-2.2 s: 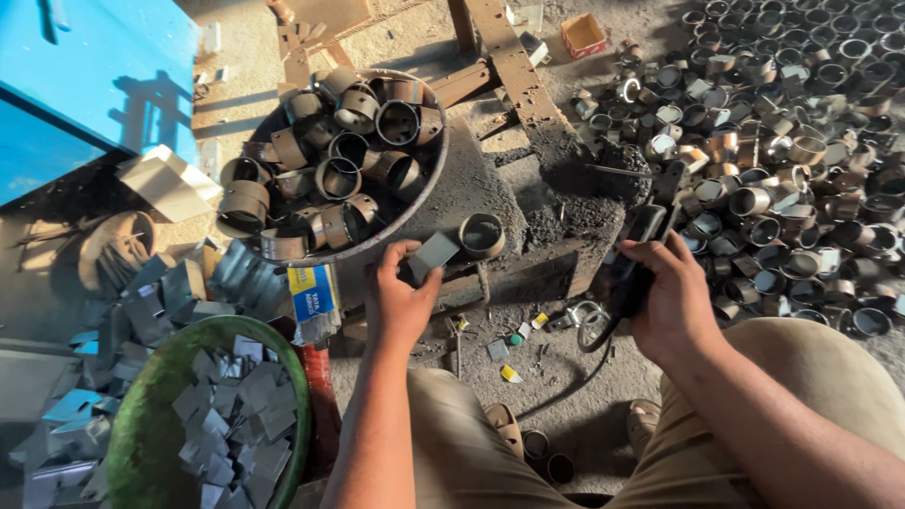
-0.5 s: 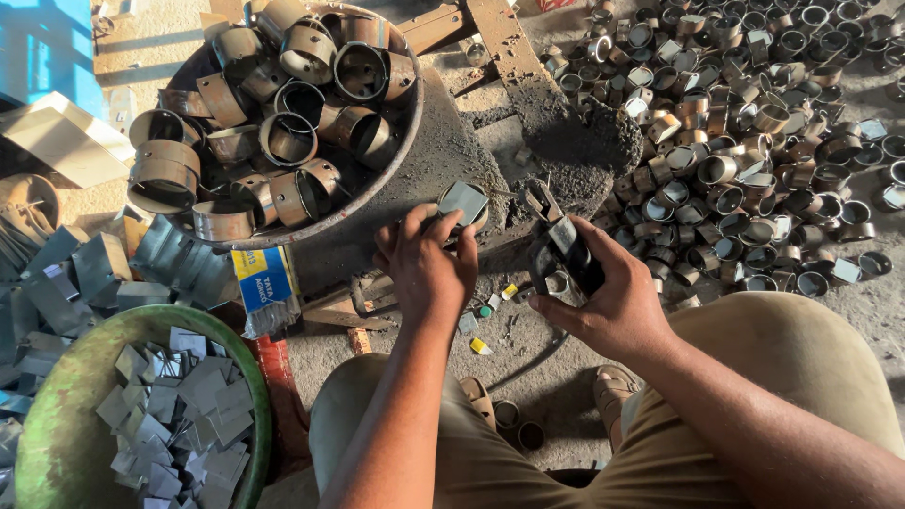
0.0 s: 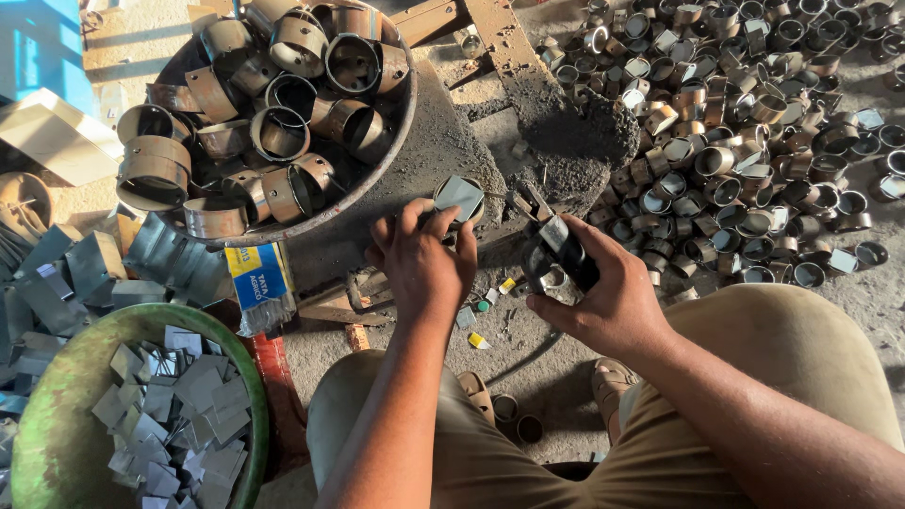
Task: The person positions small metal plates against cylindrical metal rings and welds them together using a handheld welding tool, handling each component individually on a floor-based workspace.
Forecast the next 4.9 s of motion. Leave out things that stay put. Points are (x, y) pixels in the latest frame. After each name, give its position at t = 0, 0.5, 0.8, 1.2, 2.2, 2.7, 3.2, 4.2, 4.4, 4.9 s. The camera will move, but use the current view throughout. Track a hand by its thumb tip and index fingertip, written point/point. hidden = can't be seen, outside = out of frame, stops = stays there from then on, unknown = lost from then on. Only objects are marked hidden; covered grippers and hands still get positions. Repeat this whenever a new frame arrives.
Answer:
black welding electrode holder: (561, 243) (560, 243) (559, 244) (556, 244) (551, 238) (506, 275) (500, 273) (647, 208) (699, 207) (831, 186)
steel ring: (461, 204) (461, 204) (461, 204) (461, 204) (461, 204) (461, 204) (466, 206) (474, 209) (488, 202) (806, 18)
small square metal plate: (458, 198) (460, 197) (459, 198) (458, 197) (461, 198) (461, 198) (466, 200) (474, 203) (490, 197) hidden
left hand: (466, 228)/(454, 218) (472, 230)/(455, 215) (472, 230)/(455, 216) (471, 232)/(456, 217) (430, 229)/(427, 198) (383, 236)/(375, 211) (380, 234)/(367, 207) (476, 238)/(467, 146) (493, 233)/(487, 148) (499, 50)/(465, 19)
right hand: (531, 302)/(558, 214) (532, 302)/(557, 214) (532, 303)/(558, 215) (530, 301)/(551, 218) (525, 284)/(556, 203) (509, 315)/(501, 236) (506, 311)/(499, 235) (641, 203)/(646, 175) (693, 206)/(705, 162) (798, 233)/(810, 180)

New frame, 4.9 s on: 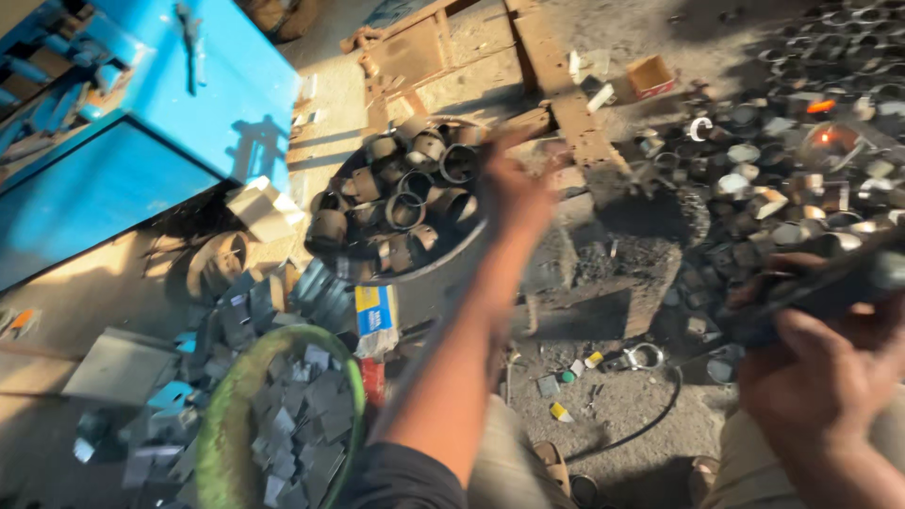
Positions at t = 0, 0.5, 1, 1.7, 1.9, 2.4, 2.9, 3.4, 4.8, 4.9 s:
black welding electrode holder: (820, 290) (767, 276) (687, 280) (672, 289) (674, 285) (671, 287) (664, 285) (663, 286) (595, 299) (595, 300)
steel ring: (426, 148) (431, 151) (519, 263) stops
small square metal plate: (470, 289) (470, 289) (470, 289) (472, 285) (465, 288) (464, 288) (486, 261) (509, 256) (516, 250) (516, 251)
left hand: (556, 156)/(533, 133) (385, 134)/(427, 143) (514, 287)/(514, 283) (470, 303)/(458, 283) (466, 302)/(452, 280) (462, 306)/(448, 277) (487, 278)/(463, 262) (515, 273)/(496, 247) (518, 274)/(509, 265) (519, 273)/(509, 263)
right hand: (789, 327)/(804, 283) (726, 310)/(764, 257) (660, 309)/(694, 250) (646, 311)/(675, 257) (649, 311)/(672, 260) (648, 313)/(670, 264) (640, 311)/(664, 258) (640, 309)/(661, 261) (559, 343)/(597, 272) (559, 344)/(596, 274)

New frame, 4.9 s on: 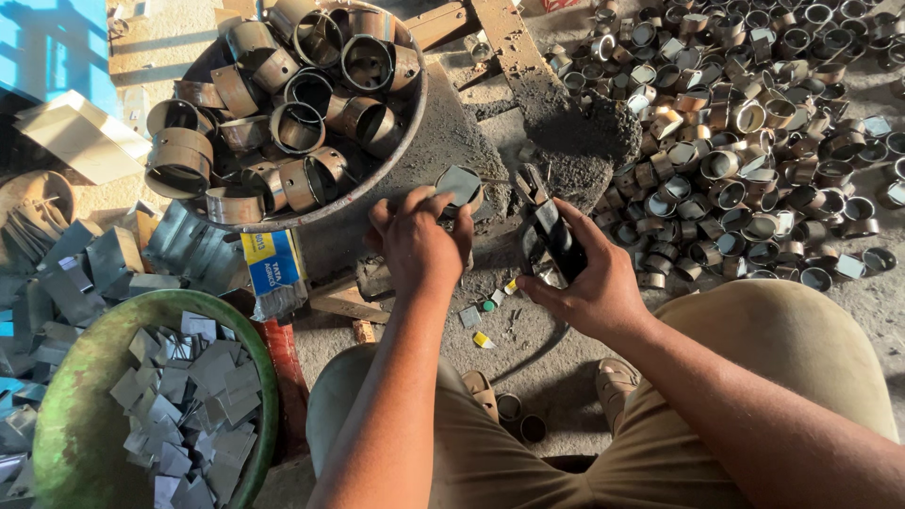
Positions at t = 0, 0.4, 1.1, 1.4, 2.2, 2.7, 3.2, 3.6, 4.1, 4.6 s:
black welding electrode holder: (554, 230) (552, 230) (552, 233) (553, 215) (496, 265) (495, 260) (502, 243) (622, 174) (631, 170) (720, 165)
steel ring: (461, 192) (461, 192) (461, 192) (461, 192) (461, 192) (461, 192) (461, 192) (466, 193) (436, 189) (495, 189)
small square metal plate: (458, 185) (457, 185) (453, 183) (451, 182) (462, 186) (464, 185) (465, 184) (466, 183) (444, 180) (513, 177)
left hand: (463, 211)/(449, 201) (469, 214)/(450, 202) (467, 213)/(446, 201) (450, 216)/(442, 184) (364, 207)/(354, 189) (358, 207)/(344, 183) (369, 208)/(357, 185) (471, 219)/(441, 147) (454, 204)/(430, 123) (516, 206)/(513, 104)
right hand: (521, 284)/(553, 201) (520, 284)/(553, 200) (518, 279)/(557, 198) (515, 263)/(558, 189) (491, 299)/(494, 225) (492, 296)/(494, 222) (492, 282)/(510, 204) (589, 197)/(621, 148) (595, 202)/(641, 147) (680, 213)/(723, 134)

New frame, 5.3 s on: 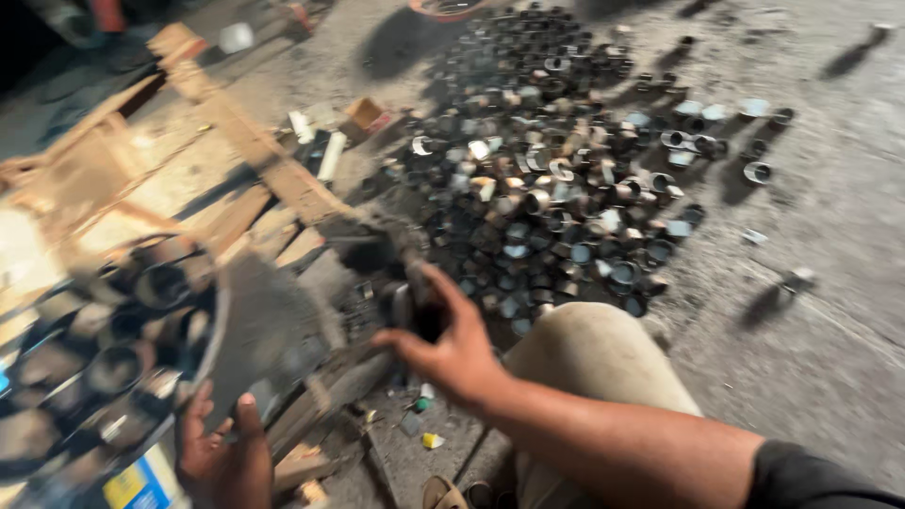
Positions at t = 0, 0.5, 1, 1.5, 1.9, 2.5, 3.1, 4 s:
black welding electrode holder: (410, 297) (438, 300) (435, 289) (410, 320) (379, 292) (387, 297) (390, 303) (357, 333)
steel ring: (38, 484) (38, 484) (61, 476) (273, 380) (282, 368) (291, 361) stops
small square metal plate: (273, 402) (273, 402) (273, 402) hidden hidden hidden (252, 413) (288, 356)
left hand: (248, 397)/(210, 385) (144, 437)/(124, 441) (146, 438)/(103, 443) (273, 372)/(271, 373) (278, 364)/(259, 356) (247, 385)/(230, 380) (257, 430)/(224, 415) (296, 375)/(254, 374)
right hand: (383, 339)/(405, 270) (411, 290)/(420, 281) (414, 289)/(421, 280) (392, 337)/(400, 305) (363, 319)/(365, 271) (375, 333)/(380, 292) (373, 334)/(379, 290) (344, 383)/(353, 323)

